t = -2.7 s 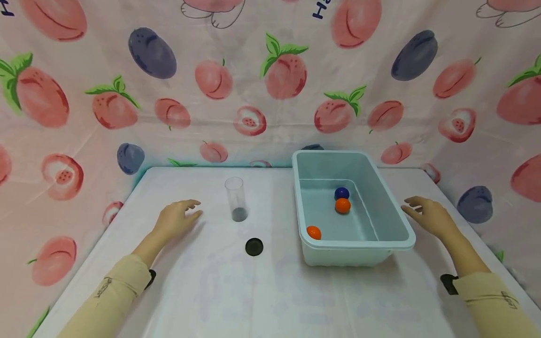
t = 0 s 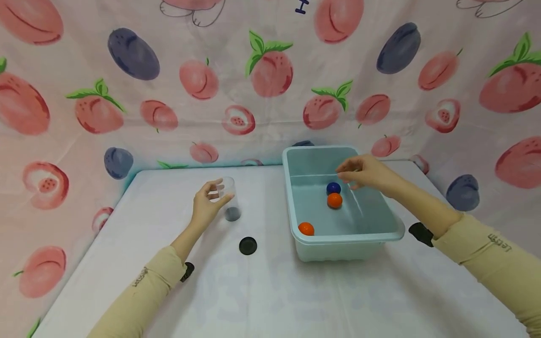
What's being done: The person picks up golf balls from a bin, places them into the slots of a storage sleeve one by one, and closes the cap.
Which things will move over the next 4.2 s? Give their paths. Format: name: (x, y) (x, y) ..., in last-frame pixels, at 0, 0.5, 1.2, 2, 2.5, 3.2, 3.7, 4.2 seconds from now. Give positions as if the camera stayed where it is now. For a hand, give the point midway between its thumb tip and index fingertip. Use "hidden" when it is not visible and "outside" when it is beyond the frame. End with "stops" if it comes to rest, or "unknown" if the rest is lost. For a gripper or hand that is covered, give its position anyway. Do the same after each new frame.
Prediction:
orange golf ball: (306, 229) (306, 229) (306, 229) (306, 229) (306, 229) (307, 228) (306, 224) (307, 212)
right hand: (338, 175) (321, 178) (305, 196) (297, 216) (301, 227) (301, 229) (301, 221) (304, 210)

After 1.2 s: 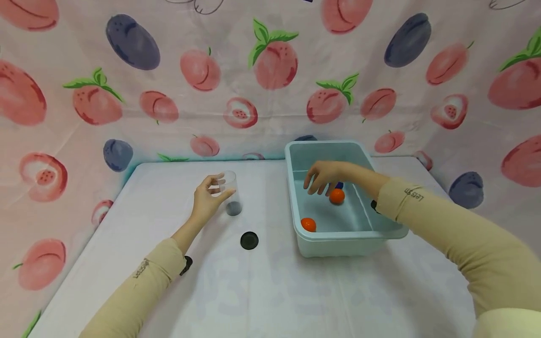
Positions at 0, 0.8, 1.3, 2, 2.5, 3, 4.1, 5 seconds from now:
clear plastic tube sleeve: (231, 193) (231, 193) (232, 194) (231, 193) (231, 194) (231, 193) (237, 193) (254, 186)
orange golf ball: (309, 225) (309, 225) (309, 225) (309, 224) (309, 221) (310, 208) (313, 186) (308, 167)
left hand: (231, 183) (231, 183) (231, 184) (231, 185) (231, 184) (231, 184) (241, 181) (268, 169)
right hand: (308, 192) (300, 212) (303, 223) (303, 225) (304, 217) (307, 206) (310, 182) (306, 161)

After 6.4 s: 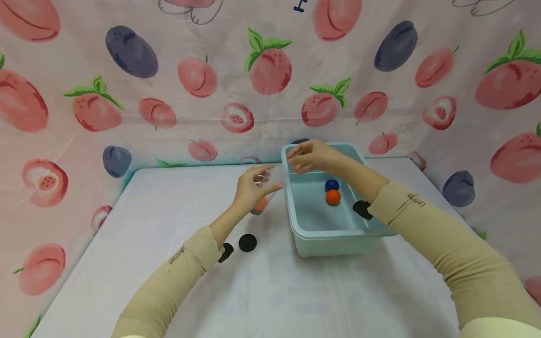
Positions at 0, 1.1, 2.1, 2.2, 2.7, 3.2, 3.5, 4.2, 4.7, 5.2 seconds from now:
clear plastic tube sleeve: (266, 191) (257, 190) (254, 193) (254, 192) (254, 193) (256, 193) (258, 193) (262, 193) stops
orange golf ball: (260, 204) (250, 203) (248, 205) (248, 205) (248, 205) (250, 206) (252, 206) (255, 206) stops
orange golf ball: (333, 197) (333, 197) (333, 197) (333, 195) (331, 198) (328, 191) (325, 184) (309, 166) (291, 165) (281, 169)
left hand: (280, 175) (268, 174) (264, 177) (264, 177) (264, 178) (266, 179) (268, 179) (271, 179) (274, 179) (276, 179)
right hand: (290, 160) (318, 181) (331, 191) (331, 192) (331, 197) (326, 190) (323, 183) (309, 164) (291, 162) (280, 167)

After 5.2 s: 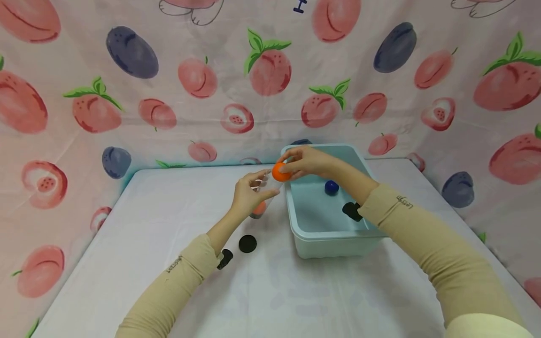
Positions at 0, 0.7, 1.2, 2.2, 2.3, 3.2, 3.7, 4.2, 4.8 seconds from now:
clear plastic tube sleeve: (265, 193) (260, 196) (259, 197) stops
orange golf ball: (259, 207) (254, 210) (254, 210) (250, 212) stops
orange golf ball: (281, 171) (259, 196) (259, 197) (255, 199) stops
blue golf ball: (331, 187) (331, 187) (331, 187) (331, 187) (331, 187) (332, 189) (331, 186) (326, 182) (310, 175)
left hand: (276, 180) (269, 181) (268, 182) (264, 184) stops
right hand: (280, 168) (297, 168) (313, 171) (327, 180) (328, 181) (330, 189) (330, 186) (325, 181) (311, 170)

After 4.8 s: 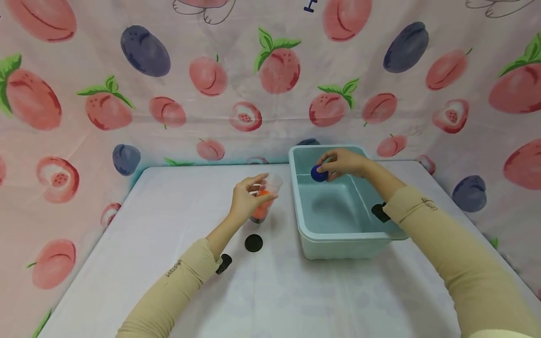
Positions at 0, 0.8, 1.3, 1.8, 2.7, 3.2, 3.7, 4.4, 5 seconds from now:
clear plastic tube sleeve: (265, 198) (272, 196) (273, 194) (267, 193) (240, 195) (228, 203) (221, 206) stops
orange golf ball: (260, 212) (266, 210) (267, 208) (262, 207) (240, 208) (230, 215) (223, 218) stops
orange golf ball: (265, 198) (271, 197) (273, 195) (267, 195) (240, 197) (228, 205) (221, 208) stops
blue golf ball: (320, 173) (292, 170) (283, 171) (271, 180) (240, 184) (224, 192) (216, 197) stops
left hand: (274, 184) (279, 182) (280, 180) (275, 179) (247, 181) (230, 189) (223, 194) stops
right hand: (319, 169) (291, 165) (283, 167) (279, 166) (258, 185) (248, 217) (237, 247) (245, 237) (253, 242)

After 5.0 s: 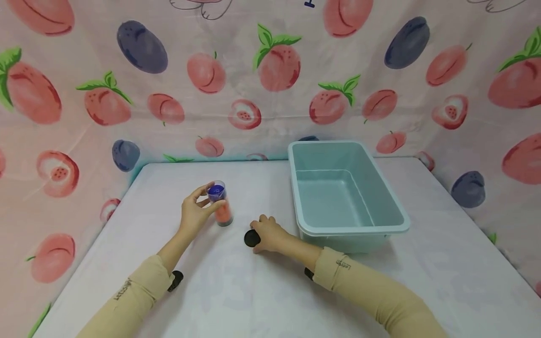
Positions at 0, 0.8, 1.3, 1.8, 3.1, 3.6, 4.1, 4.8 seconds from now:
black round cap: (252, 238) (250, 224) (244, 214) (240, 195) (214, 183) stops
right hand: (253, 239) (249, 225) (243, 214) (240, 197) (209, 183) (210, 188) (213, 193) (215, 194)

